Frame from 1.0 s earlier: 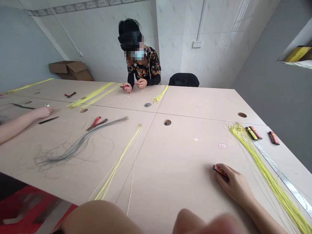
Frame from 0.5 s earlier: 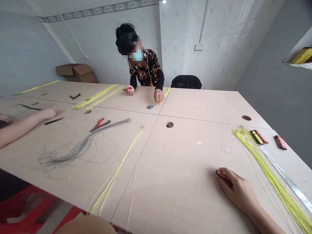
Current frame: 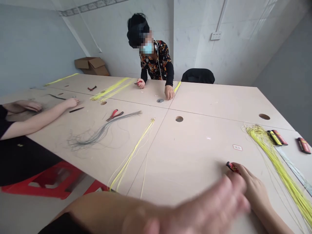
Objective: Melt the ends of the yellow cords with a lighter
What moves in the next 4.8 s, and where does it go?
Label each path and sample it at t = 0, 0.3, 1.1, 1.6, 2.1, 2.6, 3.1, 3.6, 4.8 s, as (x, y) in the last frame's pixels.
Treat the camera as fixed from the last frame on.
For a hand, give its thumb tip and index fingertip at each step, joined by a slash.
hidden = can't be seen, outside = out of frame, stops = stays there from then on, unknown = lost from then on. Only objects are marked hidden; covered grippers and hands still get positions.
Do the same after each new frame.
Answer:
red and black lighter: (233, 168) (229, 168) (229, 167) (228, 167) (222, 144) (207, 136) (205, 138) stops
single yellow cord: (146, 165) (146, 165) (146, 165) (147, 167) (176, 154) (203, 142) stops
left hand: (165, 223)/(197, 179) (146, 123)/(155, 122) (151, 121)/(149, 122) (147, 119)/(148, 120) (187, 132)/(187, 135) (193, 139)/(193, 142) (192, 138)/(192, 140) (192, 138)/(193, 141) (194, 139)/(190, 143)
right hand: (228, 170)/(228, 166) (227, 170)/(226, 165) (227, 169)/(225, 165) (227, 170)/(225, 164) (214, 146)/(213, 147) (199, 136)/(198, 137) (195, 140)/(195, 142) stops

